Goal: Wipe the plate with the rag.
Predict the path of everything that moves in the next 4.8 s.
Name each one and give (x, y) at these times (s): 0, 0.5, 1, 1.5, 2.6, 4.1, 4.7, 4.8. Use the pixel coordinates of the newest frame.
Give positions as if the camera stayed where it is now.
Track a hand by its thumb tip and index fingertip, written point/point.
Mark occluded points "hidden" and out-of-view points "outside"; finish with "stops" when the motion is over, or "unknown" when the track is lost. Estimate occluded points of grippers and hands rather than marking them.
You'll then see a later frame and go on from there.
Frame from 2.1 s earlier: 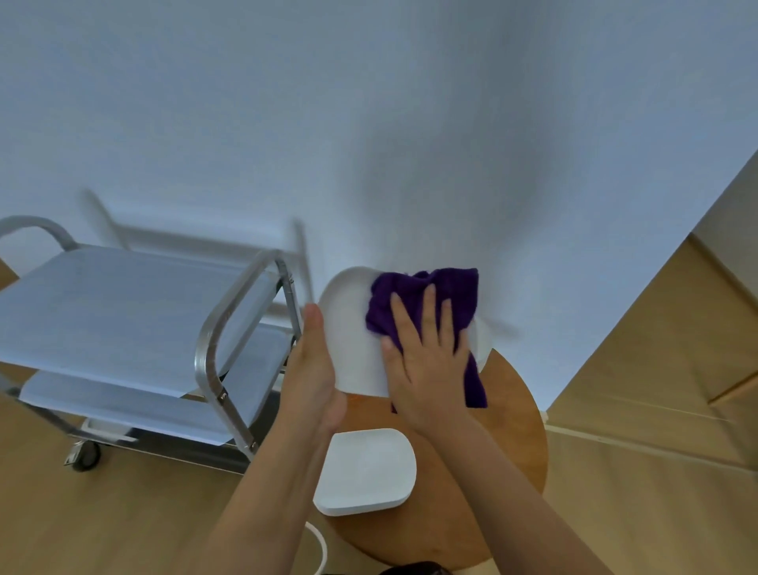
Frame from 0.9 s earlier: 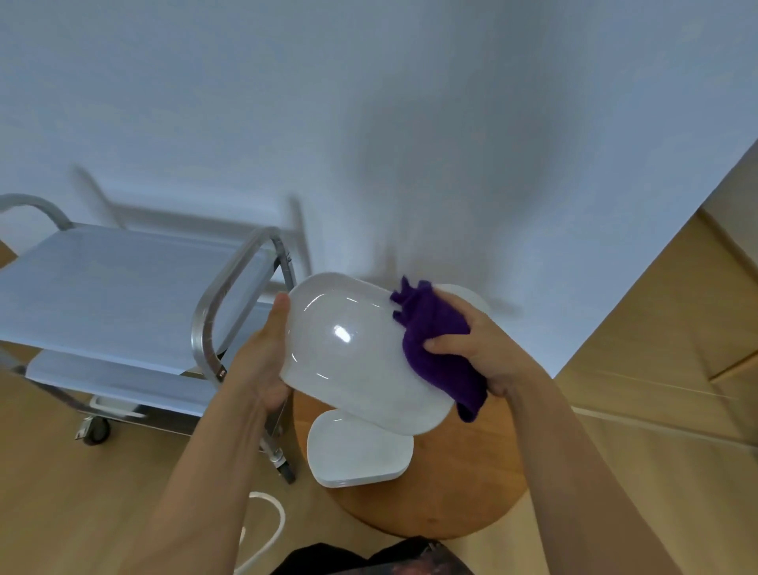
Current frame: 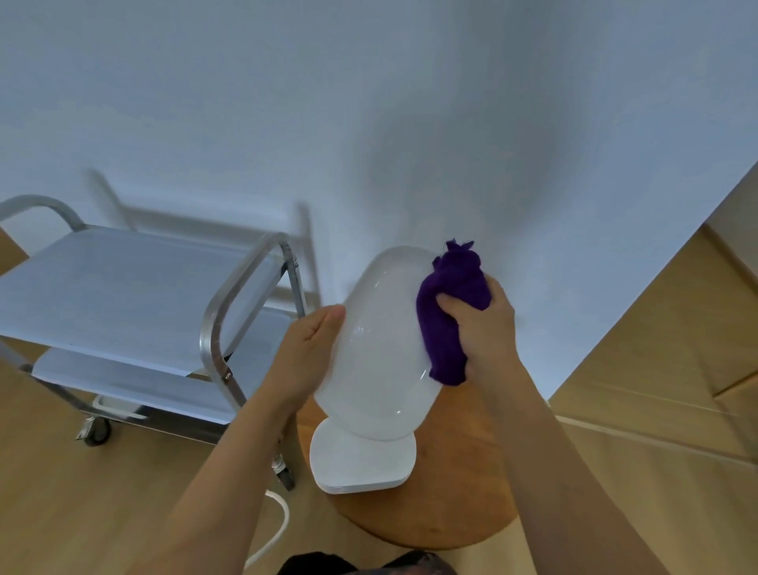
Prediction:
purple rag: (450, 308) (440, 342) (431, 346) (419, 327) (387, 334) (460, 318) (353, 319) (370, 322)
white oblong plate: (385, 343) (379, 316) (365, 340) (384, 297) (376, 304) (382, 346) (351, 270) (359, 277)
left hand: (336, 305)/(350, 331) (296, 306)/(316, 307) (308, 257)/(329, 276) (319, 305)/(341, 316) (305, 305)/(331, 328) (352, 342)/(379, 337) (308, 272)/(340, 298) (308, 276)/(344, 283)
right hand: (437, 291)/(461, 265) (432, 326)/(462, 307) (408, 343)/(412, 308) (406, 305)/(433, 283) (371, 357)/(380, 324) (452, 293)/(458, 292) (321, 357)/(335, 301) (351, 339)/(373, 292)

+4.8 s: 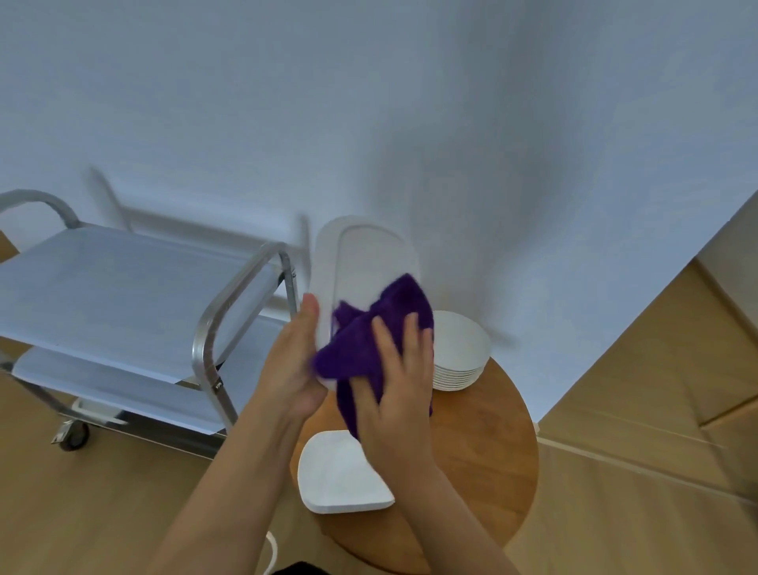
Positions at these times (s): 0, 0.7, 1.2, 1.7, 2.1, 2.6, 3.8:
purple rag: (374, 341) (378, 334) (425, 389) (458, 439) (536, 465) (528, 471) (435, 455)
white oblong plate: (367, 296) (381, 388) (386, 400) (480, 420) (507, 449) (478, 448) (465, 456)
left hand: (314, 291)/(348, 300) (332, 290)/(364, 339) (353, 355)/(373, 351) (434, 387)/(444, 394) (472, 431)/(472, 434) (449, 464)/(443, 472) (311, 465)/(291, 465)
right hand: (355, 359)/(378, 311) (364, 358)/(382, 319) (430, 371)/(452, 354) (458, 440)/(460, 417) (535, 453)/(535, 436) (523, 455)/(523, 439) (431, 438)/(432, 423)

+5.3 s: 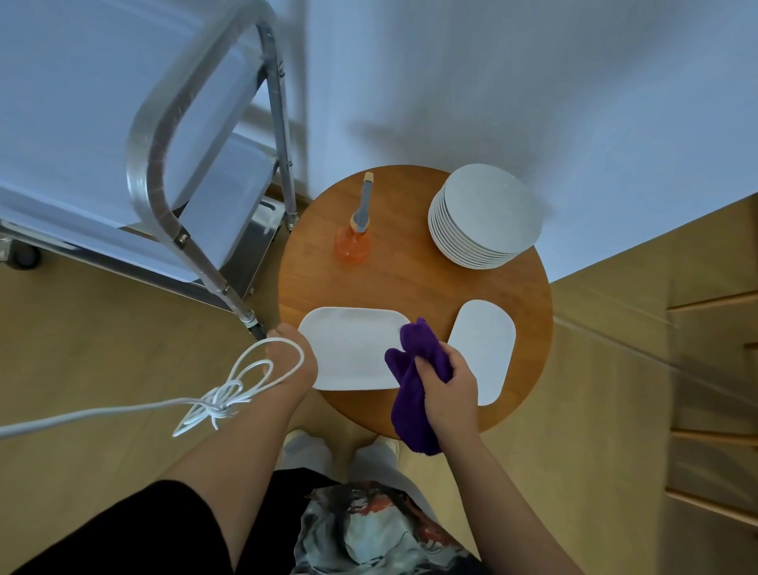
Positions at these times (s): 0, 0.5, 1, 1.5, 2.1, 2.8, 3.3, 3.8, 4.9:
purple rag: (416, 379) (414, 375) (474, 318) (545, 165) (601, 167) (728, 65) (627, 214) (583, 187) (603, 296)
white oblong plate: (355, 349) (362, 348) (395, 284) (479, 204) (561, 111) (653, 107) (525, 81) (483, 100) (498, 135)
left hand: (302, 351)/(287, 344) (301, 330)/(304, 332) (315, 250)/(332, 257) (398, 114)/(397, 167) outside/(464, 25) outside unknown
right hand: (417, 356)/(428, 338) (416, 353)/(427, 334) (493, 289)/(506, 275) (533, 174)/(583, 121) (574, 218)/(592, 124) (574, 96)/outside (607, 227)/(637, 164) (547, 224)/(581, 155) (656, 145)/(582, 169)

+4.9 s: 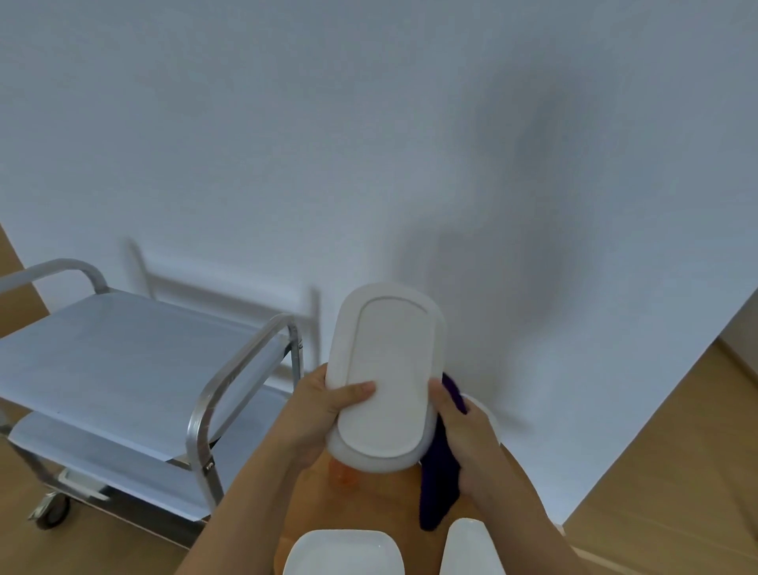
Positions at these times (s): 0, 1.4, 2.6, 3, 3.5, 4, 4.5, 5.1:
purple rag: (439, 456) (427, 369) (424, 340) (457, 344) (378, 387) (452, 327) (382, 412) (504, 473)
white oblong plate: (386, 376) (382, 328) (427, 335) (391, 356) (403, 369) (413, 382) (397, 346) (466, 507)
left hand: (375, 389)/(374, 367) (381, 335)/(380, 320) (360, 314)/(405, 342) (308, 317)/(354, 325) (359, 335)/(379, 333) (404, 355)/(426, 352) (366, 328)/(407, 344) (461, 472)/(471, 486)
right hand: (420, 377)/(418, 389) (414, 339)/(427, 322) (400, 338)/(435, 301) (453, 308)/(461, 306) (381, 401)/(397, 384) (451, 313)/(477, 287) (373, 432)/(374, 382) (509, 488)/(507, 449)

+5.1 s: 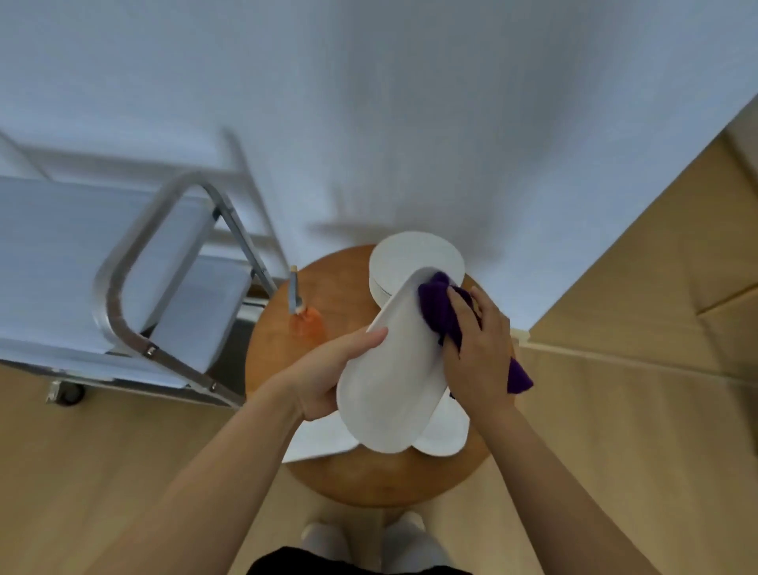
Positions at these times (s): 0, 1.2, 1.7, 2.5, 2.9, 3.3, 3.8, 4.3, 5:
purple rag: (450, 314) (487, 402) (472, 397) (349, 404) (344, 407) (340, 397) (334, 307) (235, 249) (321, 176)
white oblong plate: (398, 362) (442, 384) (439, 386) (405, 395) stops
white oblong plate: (319, 436) (319, 436) (319, 436) (312, 416) (311, 416) (289, 403) (284, 314) (214, 226) (117, 167)
left hand: (387, 330)/(407, 338) (401, 391)/(396, 387) (404, 400)/(401, 392) (271, 425)/(249, 426) (262, 426)/(256, 432) (242, 384)/(251, 393) (224, 306)/(268, 301) (135, 223)/(203, 215) (10, 129)/(146, 118)
right hand: (455, 329)/(454, 289) (487, 404)/(499, 377) (474, 399)/(480, 369) (348, 406)/(352, 373) (341, 409)/(345, 376) (338, 392)/(347, 363) (327, 298)/(356, 270) (163, 253)/(172, 205) (281, 148)/(330, 82)

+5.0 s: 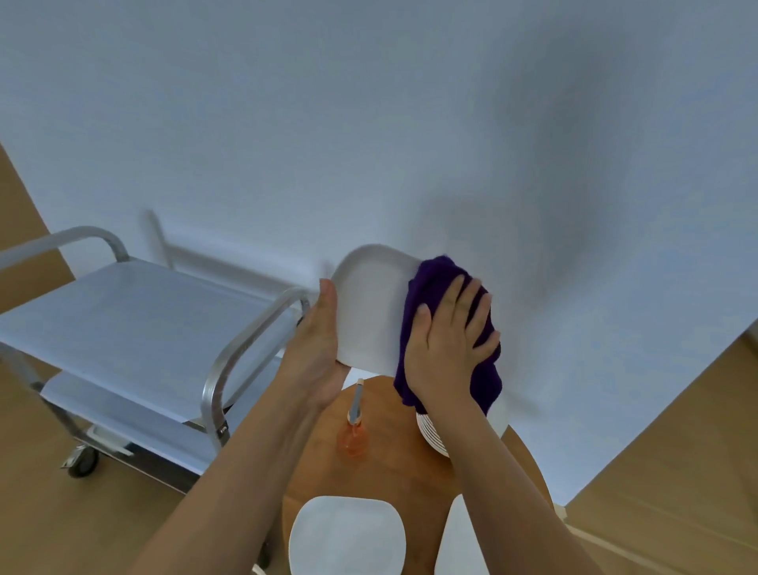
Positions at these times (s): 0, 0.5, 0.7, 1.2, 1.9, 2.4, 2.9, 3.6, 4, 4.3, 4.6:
purple rag: (445, 326) (387, 300) (432, 294) (430, 324) (406, 353) (365, 385) (394, 324) (400, 354) (431, 375) (443, 352) (433, 367)
white oblong plate: (397, 314) (403, 314) (370, 288) (403, 276) (357, 302) (349, 337) (372, 411) (349, 360) (354, 353) (362, 371) (364, 333)
left hand: (324, 281)/(361, 279) (329, 279)/(362, 264) (276, 260)/(324, 248) (328, 275)/(354, 270) (316, 282)/(331, 295) (349, 306)/(351, 318) (383, 395)/(406, 360) (335, 340)/(351, 299) (304, 294)/(333, 296) (308, 306)/(332, 319) (304, 303)/(339, 301)
right hand: (426, 306)/(462, 277) (359, 280)/(382, 239) (413, 269)/(447, 238) (437, 293)/(466, 286) (403, 329)/(423, 299) (352, 395)/(362, 362) (390, 305)/(391, 281) (384, 333)/(370, 307) (403, 359)/(401, 333) (410, 350)/(405, 330) (423, 337)/(427, 316)

